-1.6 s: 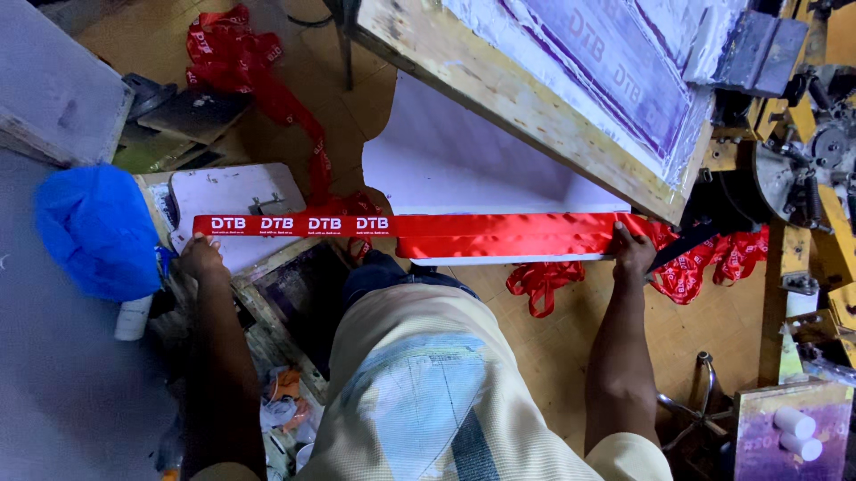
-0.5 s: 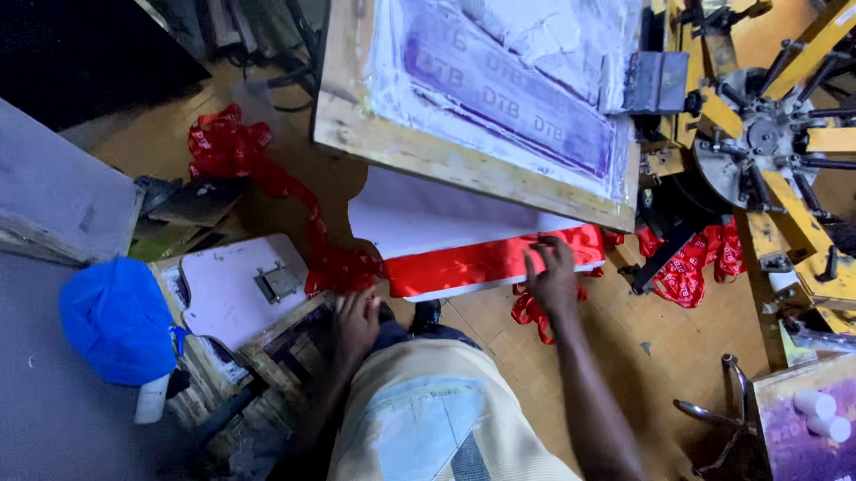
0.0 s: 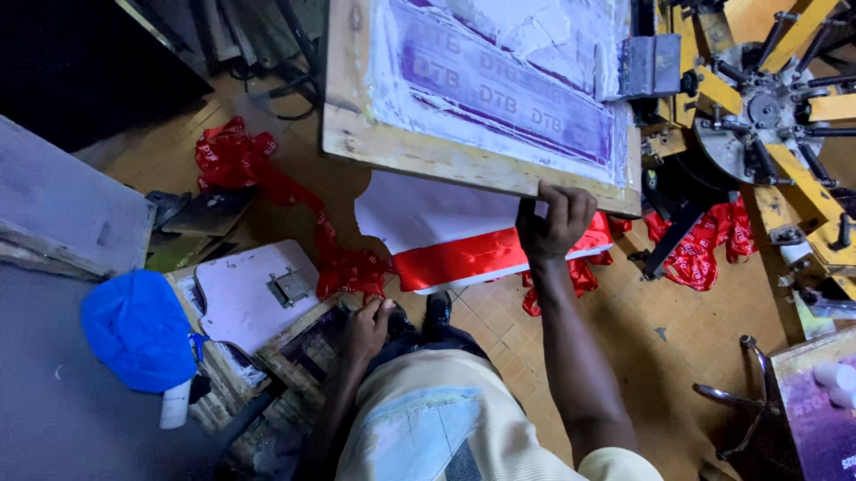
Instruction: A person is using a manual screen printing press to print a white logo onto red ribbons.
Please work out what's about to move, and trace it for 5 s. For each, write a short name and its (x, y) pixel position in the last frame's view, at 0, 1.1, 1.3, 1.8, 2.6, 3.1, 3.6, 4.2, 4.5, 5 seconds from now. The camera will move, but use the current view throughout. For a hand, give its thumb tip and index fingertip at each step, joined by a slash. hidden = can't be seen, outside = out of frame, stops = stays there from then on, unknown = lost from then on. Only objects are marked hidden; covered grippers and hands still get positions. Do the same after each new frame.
wooden screen printing frame: (488, 67) (449, 180) (455, 181) (455, 178) (448, 179) (443, 179) (422, 174) (425, 177) (413, 178) (413, 166)
small dark squeegee: (641, 67) (580, 160) (561, 165) (517, 164) (570, 204) (538, 219) (493, 229) (399, 242) (554, 213) (476, 216)
left hand: (390, 303)/(391, 307) (367, 290)/(374, 304) (368, 289)/(373, 301) (367, 283)/(376, 300) (370, 289)/(375, 300) (371, 286)/(379, 298) (365, 280)/(374, 289) stops
right hand: (535, 190)/(540, 189) (596, 159)/(615, 157) (573, 153)/(581, 157) (522, 171)/(527, 162) (576, 211)/(585, 205) (539, 248)/(544, 239) (511, 247)/(521, 237) (438, 258)/(442, 249) (568, 220)/(583, 211) (507, 245)/(513, 238)

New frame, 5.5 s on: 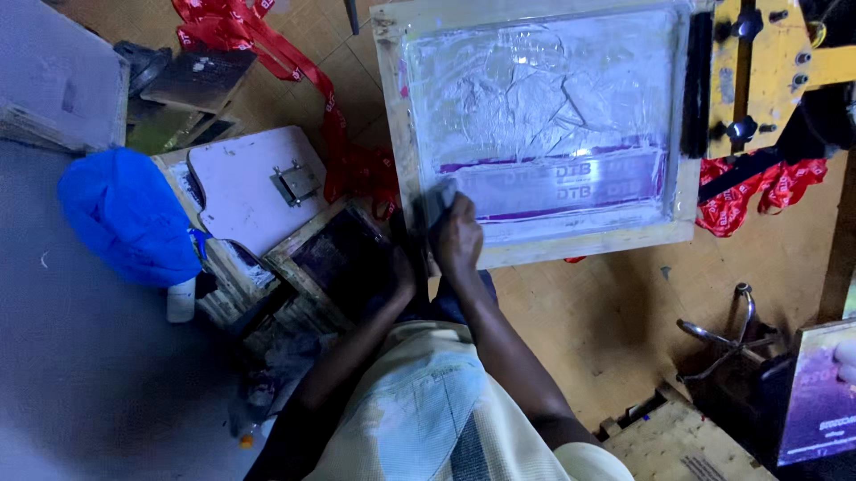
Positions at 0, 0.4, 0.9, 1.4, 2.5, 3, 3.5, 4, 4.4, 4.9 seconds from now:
wooden screen printing frame: (538, 127) (544, 142) (544, 153) (577, 177) hidden outside outside stops
small dark squeegee: (441, 203) (509, 207) (683, 136) outside stops
red satin ribbon: hidden hidden hidden hidden hidden (465, 212) (465, 212) (565, 203) (597, 207) (568, 195)
left hand: (396, 230)/(407, 236) (416, 220)/(415, 226) (419, 229)/(414, 244) (422, 230)/(422, 252) (441, 239)/(447, 239) (441, 221)/(448, 221) (455, 231)/(456, 230) (453, 232)/(453, 225) (461, 223)/(459, 229) (363, 225)/(358, 222)
right hand: (448, 223)/(455, 198) (509, 202)/(515, 199) (678, 108)/(698, 94) (543, 247)/(550, 231) (682, 309)/(695, 287) (768, 221)/(779, 221) (710, 191)/(683, 214) (733, 188)/(732, 199) (814, 219)/(815, 216) (848, 207)/(840, 214)

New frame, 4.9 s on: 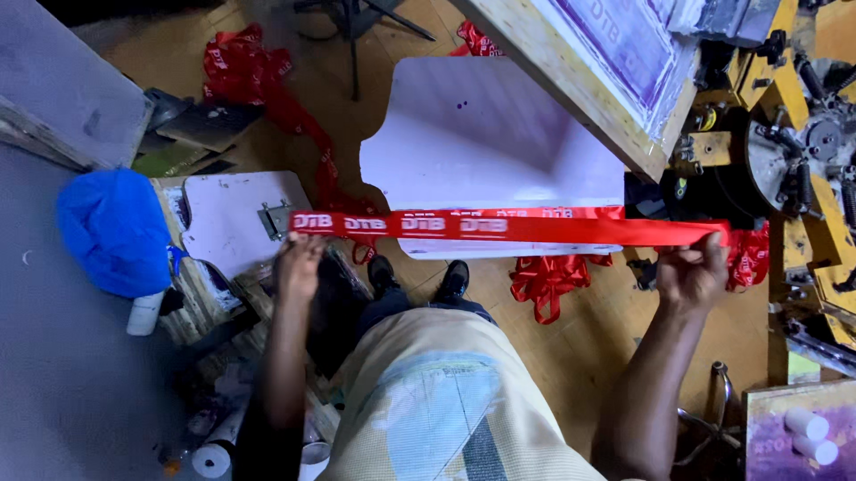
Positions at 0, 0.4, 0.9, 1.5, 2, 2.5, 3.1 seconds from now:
red satin ribbon: (495, 227) (438, 241) (426, 240) stops
left hand: (306, 238)/(303, 236) (230, 241)/(240, 235) (218, 245)/(230, 242) (250, 249)/(253, 248) (215, 242)/(222, 239) (213, 247)/(222, 238) (208, 256)/(216, 243)
right hand: (714, 235)/(710, 243) (637, 243)/(635, 250) (633, 244)/(633, 235) (629, 239)/(628, 238) (622, 234)/(628, 242) (617, 234)/(622, 242) (615, 235)/(625, 248)

